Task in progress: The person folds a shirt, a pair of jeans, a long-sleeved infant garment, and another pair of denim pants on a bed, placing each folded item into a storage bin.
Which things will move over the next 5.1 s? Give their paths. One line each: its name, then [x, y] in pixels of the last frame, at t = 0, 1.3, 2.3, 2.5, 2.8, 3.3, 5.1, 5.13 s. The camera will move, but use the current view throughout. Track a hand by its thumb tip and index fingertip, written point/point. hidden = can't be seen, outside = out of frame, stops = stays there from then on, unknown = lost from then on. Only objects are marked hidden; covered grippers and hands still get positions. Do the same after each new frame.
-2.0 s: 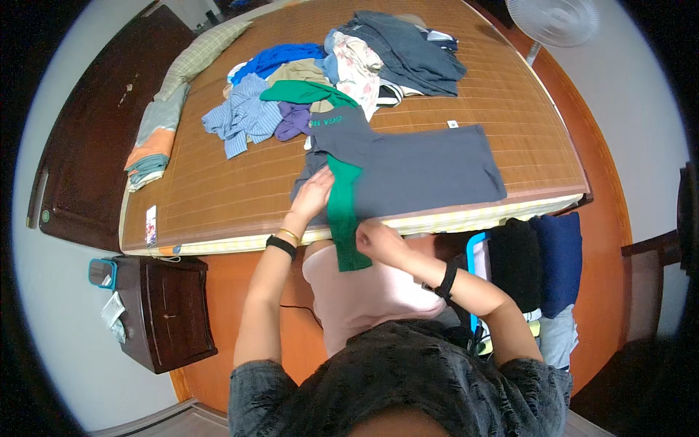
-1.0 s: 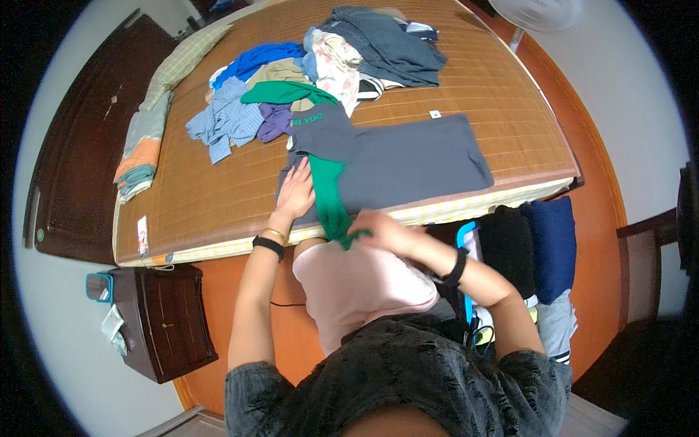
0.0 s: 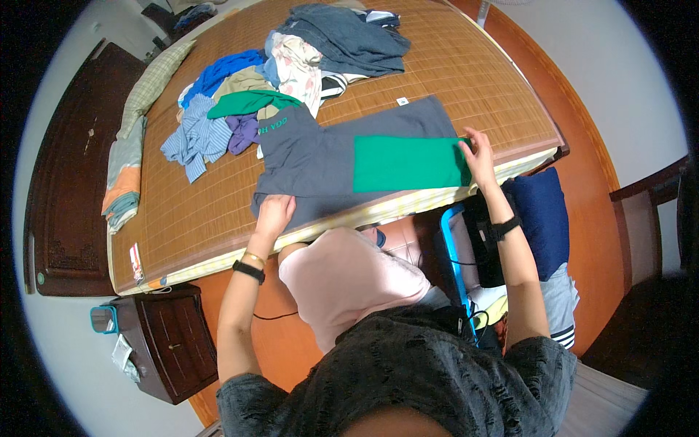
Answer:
grey shirt with green sleeves: [355, 162] [340, 157] [368, 168] [364, 164] [366, 164] [367, 165] [375, 160] [374, 161]
left hand: [290, 202]/[286, 209] [326, 186]/[329, 164] [324, 189]/[322, 170] [319, 188]/[315, 170] [319, 189]/[315, 170] [314, 191]/[311, 174] [319, 194]/[306, 168] [318, 193]/[306, 167]
right hand: [457, 147]/[459, 135] [286, 98]/[284, 103] [356, 226]/[340, 196] [390, 210]/[375, 193] [449, 155]/[440, 148] [460, 142]/[462, 131] [312, 217]/[307, 196] [311, 216]/[305, 196]

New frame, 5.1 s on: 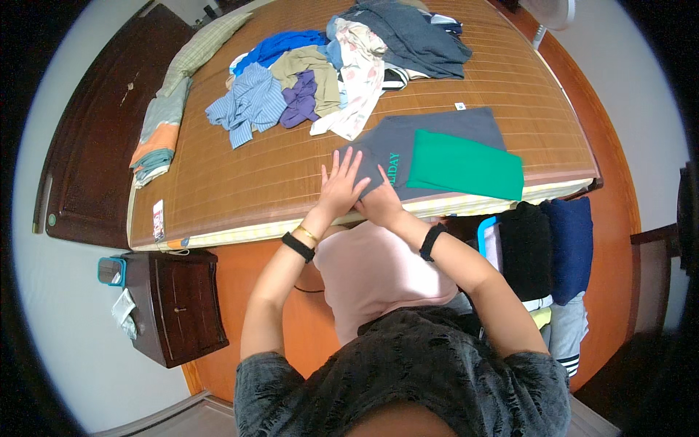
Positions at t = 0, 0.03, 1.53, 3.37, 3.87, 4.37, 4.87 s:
grey shirt with green sleeves: [426, 158] [425, 158] [442, 155] [458, 153] [430, 160] [438, 157] [439, 157]
left hand: [366, 181]/[357, 153] [365, 180]/[358, 152] [394, 172]/[391, 146] [429, 183]/[427, 139] [370, 184]/[368, 157] [409, 181]/[406, 147] [431, 173]/[426, 142]
right hand: [354, 202]/[352, 181] [354, 202]/[352, 181] [380, 198]/[382, 196] [436, 181]/[428, 156] [413, 191]/[399, 164] [405, 193]/[400, 167] [419, 207]/[418, 199]

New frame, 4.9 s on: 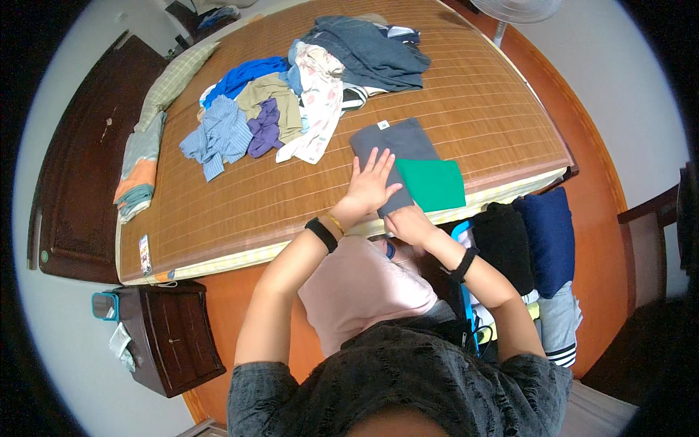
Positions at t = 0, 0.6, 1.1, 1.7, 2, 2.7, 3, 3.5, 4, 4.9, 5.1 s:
grey shirt with green sleeves: [404, 169] [403, 169] [419, 160] [437, 167] [422, 166] [556, 236] [544, 311] [516, 308] [501, 313] [496, 319] [496, 319]
left hand: [397, 186]/[389, 156] [367, 200]/[364, 172] [424, 184]/[418, 152] [419, 182]/[422, 156] [407, 222]/[418, 194] [364, 194]/[370, 173] unknown
right hand: [389, 221]/[388, 213] [412, 199]/[392, 173] [416, 203]/[414, 184] [418, 175]/[428, 158] [394, 155]/[420, 139] [550, 252]/[555, 247] [533, 312]/[536, 313] [518, 306]/[537, 301] [511, 294]/[529, 287] [417, 202]/[417, 165] [393, 141]/[391, 115]

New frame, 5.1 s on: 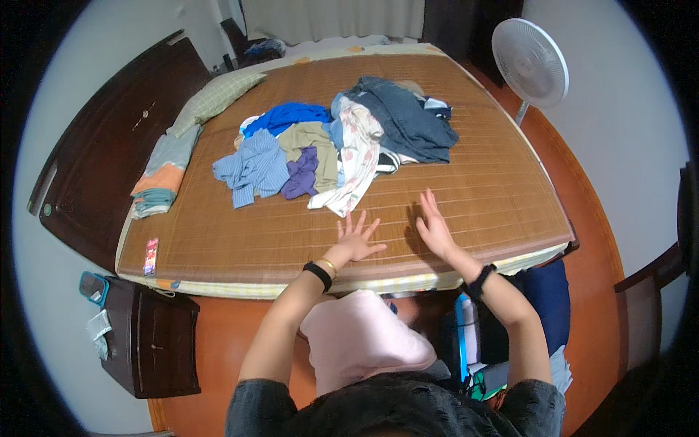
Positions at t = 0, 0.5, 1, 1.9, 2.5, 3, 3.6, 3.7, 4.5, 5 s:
blue denim jeans: [406, 120] [400, 124] [413, 128] [443, 176] [441, 183] [353, 238] [365, 276] [366, 274] [359, 256] [354, 255]
left hand: [384, 252]/[373, 223] [382, 257]/[372, 228] [382, 250]/[370, 223] [361, 218]/[363, 196] [370, 166]/[370, 155] [251, 147]/[241, 134] [257, 231]/[247, 214] [267, 238]/[256, 221] unknown
right hand: [417, 215]/[419, 190] [429, 165]/[429, 159] [431, 157]/[425, 150] [454, 227]/[458, 212] [456, 229]/[458, 211] [492, 223]/[491, 213] [443, 254]/[441, 235] [440, 255]/[438, 242] [429, 171]/[431, 171] [423, 188]/[425, 183]

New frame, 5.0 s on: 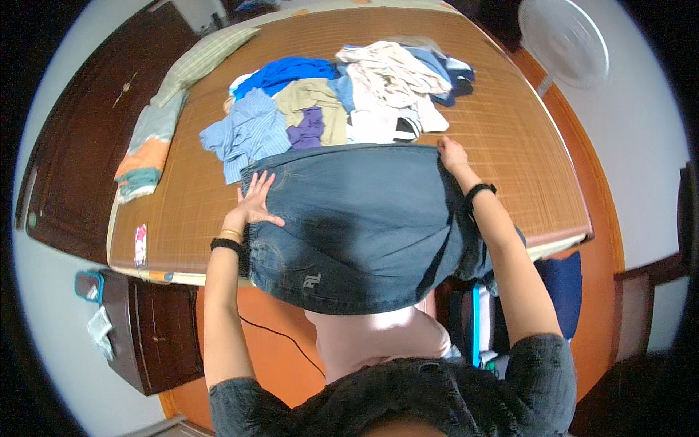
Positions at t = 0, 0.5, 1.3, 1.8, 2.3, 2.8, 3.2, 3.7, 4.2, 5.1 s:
blue denim jeans: [360, 224] [383, 222] [401, 211] [397, 203] [385, 224] [386, 223] [399, 239] [385, 249] [393, 199] [398, 196]
left hand: [282, 232]/[271, 177] [275, 222]/[278, 187] [395, 213]/[393, 157] [394, 212]/[391, 158] [390, 217]/[391, 172] [325, 314]/[330, 283] [275, 285]/[271, 267] [208, 277]/[206, 267] [264, 179]/[259, 173] [264, 179]/[260, 180]
right hand: [434, 149]/[436, 144] [500, 235]/[508, 229] [535, 165]/[534, 154] [511, 172]/[519, 162] [478, 220]/[491, 190] [479, 234]/[492, 211] [558, 265]/[565, 268] [556, 267]/[558, 275] [538, 183]/[535, 172] [419, 152]/[424, 144]

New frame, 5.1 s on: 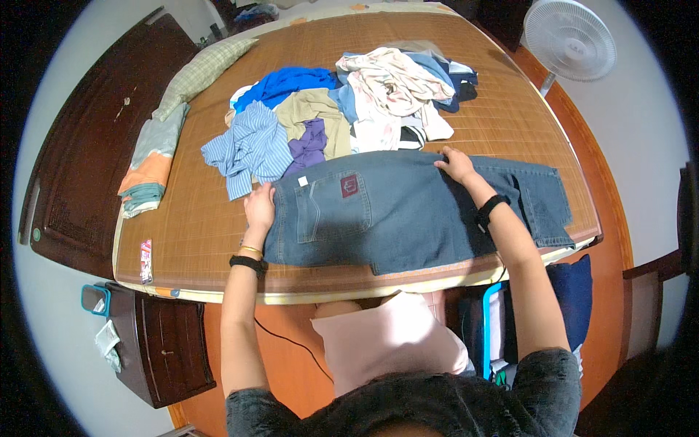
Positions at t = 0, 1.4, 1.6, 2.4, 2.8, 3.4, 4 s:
blue denim jeans: [410, 210] [420, 226] [423, 219] [434, 219] [424, 220] [411, 218] [414, 215]
left hand: [270, 191]/[266, 192] [282, 255]/[290, 222] [381, 197]/[389, 180] [417, 185]/[410, 177] [414, 170]/[407, 163] [406, 231]/[409, 206] [413, 222]/[413, 197]
right hand: [432, 164]/[436, 155] [501, 233]/[508, 208] [513, 218]/[508, 202] [529, 207]/[532, 179] [543, 183]/[542, 178] [518, 180]/[521, 167] [540, 210]/[546, 206]

